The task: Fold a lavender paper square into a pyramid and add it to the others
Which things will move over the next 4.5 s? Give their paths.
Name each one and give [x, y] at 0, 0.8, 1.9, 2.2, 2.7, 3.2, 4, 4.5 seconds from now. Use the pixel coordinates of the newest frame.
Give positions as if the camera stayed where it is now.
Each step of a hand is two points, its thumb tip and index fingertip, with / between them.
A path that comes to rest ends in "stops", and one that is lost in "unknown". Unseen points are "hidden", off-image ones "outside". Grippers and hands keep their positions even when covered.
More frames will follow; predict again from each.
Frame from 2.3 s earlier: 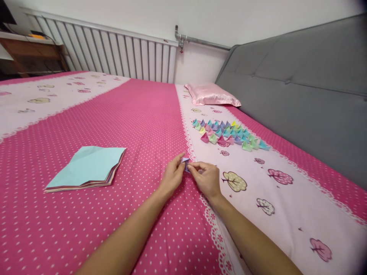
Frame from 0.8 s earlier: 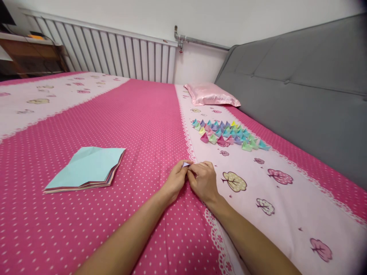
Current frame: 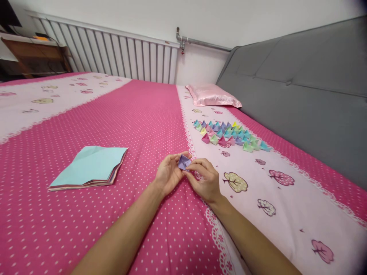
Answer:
lavender paper pyramid: [183, 162] [239, 146] stops
light blue paper square: [92, 165] [92, 165] [92, 165] [92, 165] [92, 165] [94, 167] [98, 166] [83, 158]
left hand: [178, 156]/[189, 153] [172, 152]/[181, 157] [186, 172]/[188, 173] [184, 239]/[188, 227] [108, 263]/[123, 239] [104, 185]/[107, 171] [104, 183]/[110, 173] [70, 186]/[80, 164]
right hand: [188, 171]/[187, 169] [245, 147]/[243, 149] [262, 188]/[266, 180] [284, 224]/[287, 209] [291, 243]/[296, 227] stops

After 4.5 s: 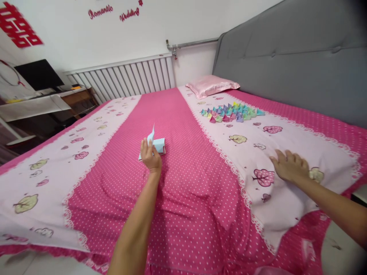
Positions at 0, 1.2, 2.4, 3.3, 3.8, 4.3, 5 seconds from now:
light blue paper square: [150, 140] [198, 157] [200, 159] [210, 137] [218, 140] [215, 136] [217, 140]
left hand: [155, 146]/[153, 139] [214, 165]/[213, 157] [215, 173]/[208, 161] [204, 117]/[200, 118] [222, 135]/[216, 130] [221, 139]/[215, 132] [209, 150]/[203, 134]
right hand: [272, 156]/[278, 150] [237, 155]/[236, 145] [314, 141]/[322, 131] [214, 129]/[214, 121] [224, 125]/[225, 118] [216, 138]/[213, 131] [231, 147]/[221, 131]

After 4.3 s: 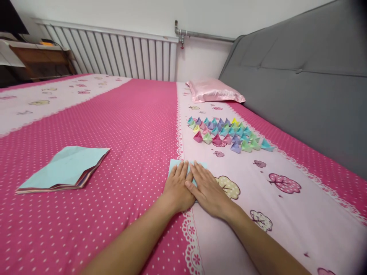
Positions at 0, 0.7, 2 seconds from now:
light blue paper square: [189, 174] [190, 182] [190, 178]
left hand: [197, 187]/[193, 167] [166, 210]/[173, 164] [172, 154]/[173, 145]
right hand: [187, 184]/[190, 165] [209, 212]/[203, 167] [198, 199]/[199, 195]

